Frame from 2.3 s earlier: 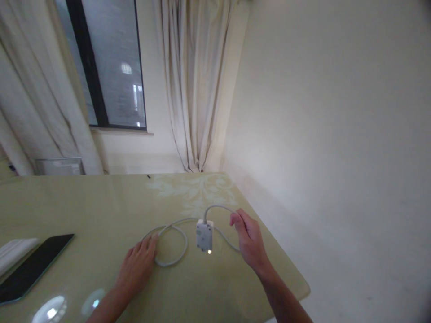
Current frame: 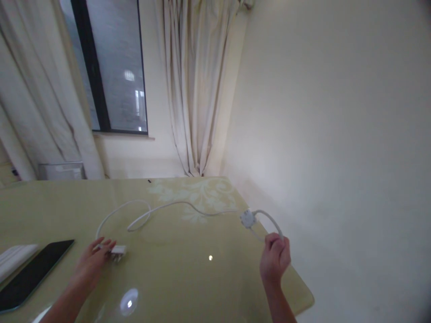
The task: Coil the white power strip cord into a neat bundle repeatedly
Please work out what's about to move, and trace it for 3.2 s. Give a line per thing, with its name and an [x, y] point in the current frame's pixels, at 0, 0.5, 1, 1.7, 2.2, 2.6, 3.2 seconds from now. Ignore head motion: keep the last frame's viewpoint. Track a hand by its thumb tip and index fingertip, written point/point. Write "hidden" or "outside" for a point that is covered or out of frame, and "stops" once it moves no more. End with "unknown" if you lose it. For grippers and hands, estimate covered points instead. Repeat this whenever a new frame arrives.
white power strip with cord: [248, 218] [230, 242] [159, 319] outside [199, 321] [210, 274] [227, 236]
left hand: [111, 240]/[106, 238] [149, 277]/[151, 262] [158, 265]/[163, 280] [149, 266]/[153, 273] [206, 268]/[209, 275] [193, 262]/[198, 262] [143, 202]/[143, 204]
right hand: [281, 237]/[273, 243] [237, 276]/[231, 273] [201, 274]/[207, 282] [223, 226]/[227, 223] [205, 261]/[203, 265] [215, 277]/[224, 276] [245, 263]/[239, 277]

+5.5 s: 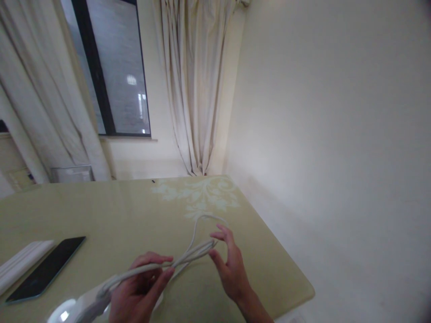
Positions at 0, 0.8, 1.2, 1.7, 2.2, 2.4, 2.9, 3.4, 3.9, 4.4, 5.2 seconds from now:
white power strip with cord: [88, 305] [138, 165] [110, 171] [136, 154] [158, 140] [186, 136] [191, 164] [193, 170] [204, 168] [204, 166] [205, 162]
left hand: [172, 267]/[167, 265] [174, 135]/[165, 142] [150, 134]/[150, 135] unknown
right hand: [209, 248]/[215, 229] [178, 169]/[178, 152] [219, 135]/[210, 144] unknown

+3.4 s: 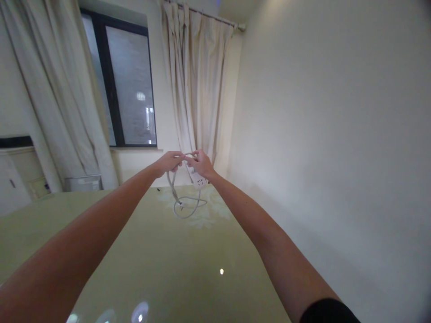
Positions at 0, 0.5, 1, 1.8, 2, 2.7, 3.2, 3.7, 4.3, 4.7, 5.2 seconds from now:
white power strip with cord: [197, 178] [207, 175] [207, 173] [208, 170] [205, 171] [200, 172] [203, 179] [212, 181] [201, 189] [188, 195] [169, 198]
left hand: [191, 157]/[185, 162] [191, 170]/[188, 173] [188, 180]/[191, 180] [195, 168]/[187, 176] [189, 164]/[178, 170] [176, 145]/[166, 149] [162, 161]/[155, 165] unknown
right hand: [184, 155]/[190, 157] [185, 164]/[197, 170] [193, 167]/[200, 167] [206, 157]/[216, 159] [213, 162]/[221, 164] [218, 158]/[227, 167] [234, 164]/[240, 169] [245, 167]/[253, 174] [200, 166]/[207, 168] [194, 171]/[197, 174] [194, 183]/[197, 186]

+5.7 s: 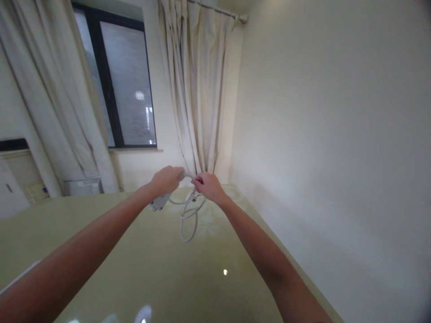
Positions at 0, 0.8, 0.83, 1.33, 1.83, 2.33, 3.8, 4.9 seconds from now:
white power strip with cord: [160, 201] [160, 205] [160, 206] [181, 224] [169, 258] [168, 223] [194, 225] [200, 231]
left hand: [181, 177]/[182, 180] [185, 194]/[193, 195] [185, 194]/[192, 195] [189, 197]/[189, 196] [186, 223]/[185, 226] [156, 204]/[159, 210] [199, 201]/[201, 201] [205, 207]/[200, 199]
right hand: [192, 181]/[195, 188] [194, 180]/[198, 185] [195, 181]/[199, 187] [200, 177]/[203, 175] [220, 164]/[222, 163] [212, 170]/[209, 177] unknown

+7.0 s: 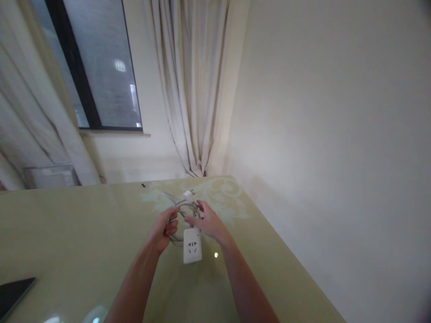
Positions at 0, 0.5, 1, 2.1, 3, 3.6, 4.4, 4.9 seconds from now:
white power strip with cord: [192, 245] [143, 219] [134, 231] [131, 235] [131, 235] [183, 249] [191, 248] [174, 271]
left hand: [182, 207]/[174, 213] [112, 214]/[112, 220] [107, 241]/[84, 244] [179, 273]/[184, 258] [131, 258]/[130, 245] [163, 265]/[158, 262] [152, 250]/[156, 241] [158, 256]/[164, 245]
right hand: [185, 219]/[194, 201] [190, 216]/[192, 213] [192, 221]/[190, 225] [180, 260]/[174, 253] [185, 251]/[190, 239] [176, 259]/[187, 236] [182, 263]/[190, 244] [161, 292]/[169, 258]

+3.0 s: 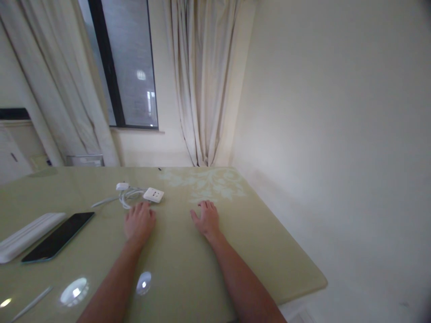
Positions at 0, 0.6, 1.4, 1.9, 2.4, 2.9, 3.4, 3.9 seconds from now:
white power strip with cord: [154, 195] [191, 209] [197, 205] [184, 220] [191, 209] [190, 210] [183, 217] [186, 215]
left hand: [153, 211]/[151, 204] [175, 218]/[171, 217] [168, 206]/[171, 203] [172, 209]/[176, 205] [165, 208]/[171, 206] [176, 208]/[176, 209] [173, 210]/[172, 209] [180, 212]/[183, 207]
right hand: [192, 211]/[196, 205] [185, 216]/[193, 203] [190, 209]/[196, 202] [174, 231]/[180, 212] [185, 213]/[195, 202] [192, 205]/[195, 203] [181, 225]/[186, 213] [182, 216]/[187, 211]

